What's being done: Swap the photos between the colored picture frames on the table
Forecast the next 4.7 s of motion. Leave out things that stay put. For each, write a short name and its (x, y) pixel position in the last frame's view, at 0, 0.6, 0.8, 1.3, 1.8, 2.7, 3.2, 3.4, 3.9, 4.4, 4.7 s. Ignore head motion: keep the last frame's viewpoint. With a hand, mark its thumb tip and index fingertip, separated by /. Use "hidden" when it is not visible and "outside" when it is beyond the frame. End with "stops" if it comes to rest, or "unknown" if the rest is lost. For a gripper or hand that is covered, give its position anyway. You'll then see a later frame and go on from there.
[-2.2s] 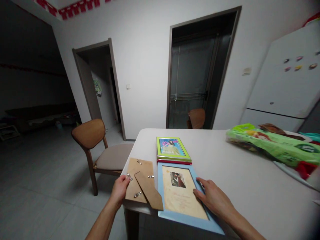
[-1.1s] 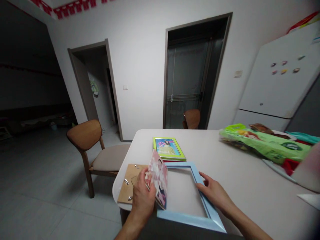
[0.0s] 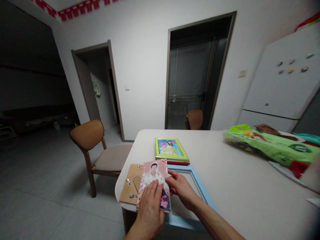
brown backing board with stand: (131, 185) (131, 185) (131, 185) (131, 185) (127, 185) (176, 189) (184, 192) (184, 188) (182, 183) stops
pink photo with cream backing sheet: (155, 185) (191, 191) (187, 191) (183, 191) (185, 193) (185, 193) hidden hidden hidden hidden hidden
left hand: (159, 207)/(162, 185) (166, 190)/(163, 178) (175, 209)/(173, 190) (178, 213)/(178, 196) (125, 212)/(130, 190) (175, 223)/(165, 187) (172, 207)/(173, 194) (181, 217)/(174, 193) (188, 230)/(179, 199) (189, 228)/(178, 199) (191, 228)/(179, 205)
right hand: (165, 178)/(160, 169) (196, 181)/(190, 170) (195, 181)/(188, 172) (190, 182)/(192, 176) (137, 203)/(140, 184) (196, 203)/(187, 190) (201, 206)/(193, 200) (191, 209)/(189, 194) (197, 188)/(192, 185) (199, 187)/(193, 187) (180, 189)/(174, 187)

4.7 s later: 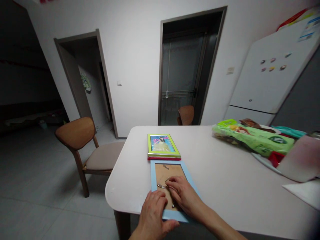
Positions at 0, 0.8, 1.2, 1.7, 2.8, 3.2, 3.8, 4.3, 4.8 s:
light blue picture frame: (174, 189) (174, 189) (174, 189) (174, 189) (182, 173) (226, 182) (228, 184) stops
pink photo with cream backing sheet: hidden hidden hidden hidden hidden (222, 180) (226, 183) (229, 185) (229, 185)
lime green picture frame: (162, 145) (162, 145) (162, 145) (162, 145) (162, 145) (162, 145) (162, 145) (162, 146) (168, 172)
blue photo of woman with cream backing sheet: (162, 144) (162, 144) (162, 144) (162, 144) (162, 144) (162, 144) (162, 144) (161, 146) (169, 171)
left hand: (182, 226)/(171, 203) (181, 226)/(171, 204) (182, 226)/(170, 206) (186, 239)/(171, 218) (188, 198)/(184, 188) (213, 207)/(201, 179) (210, 201)/(202, 180) unknown
right hand: (172, 187)/(166, 184) (169, 192)/(160, 190) (184, 217)/(172, 217) (168, 169)/(168, 173) (187, 182)/(181, 177) (234, 173)/(232, 166) (232, 172)/(227, 167) (165, 161)/(161, 155) (171, 168)/(171, 157)

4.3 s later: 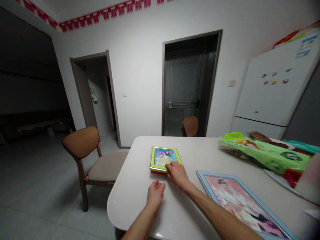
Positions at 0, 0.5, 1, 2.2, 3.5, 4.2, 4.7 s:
lime green picture frame: (166, 159) (172, 187) (180, 214) (172, 212) (176, 214) (173, 213) (176, 219)
blue photo of woman with cream backing sheet: (165, 158) (173, 186) hidden hidden hidden hidden hidden
brown backing board with stand: hidden hidden (178, 219) (167, 210) (169, 213) (169, 214) (158, 209)
right hand: (169, 174)/(165, 167) (176, 183)/(175, 171) (192, 202)/(182, 188) (171, 204)/(167, 201) (168, 196)/(162, 189) (177, 220)/(171, 207) (170, 208)/(165, 197)

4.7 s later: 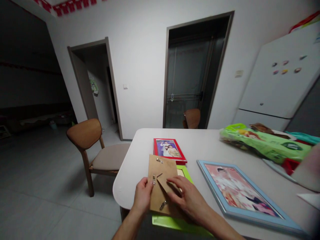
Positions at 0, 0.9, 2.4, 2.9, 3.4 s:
lime green picture frame: (178, 200) (181, 192) (182, 196) (160, 170) (160, 170)
blue photo of woman with cream backing sheet: hidden (178, 188) (148, 175) (189, 174) (198, 188)
brown backing board with stand: (165, 186) (130, 182) stops
left hand: (154, 180)/(155, 182) (156, 196)/(152, 177) (137, 179)/(138, 174) (167, 182)/(168, 173) (177, 199)/(182, 193)
right hand: (173, 190)/(168, 181) (194, 183)/(194, 168) (194, 181)/(192, 172) unknown

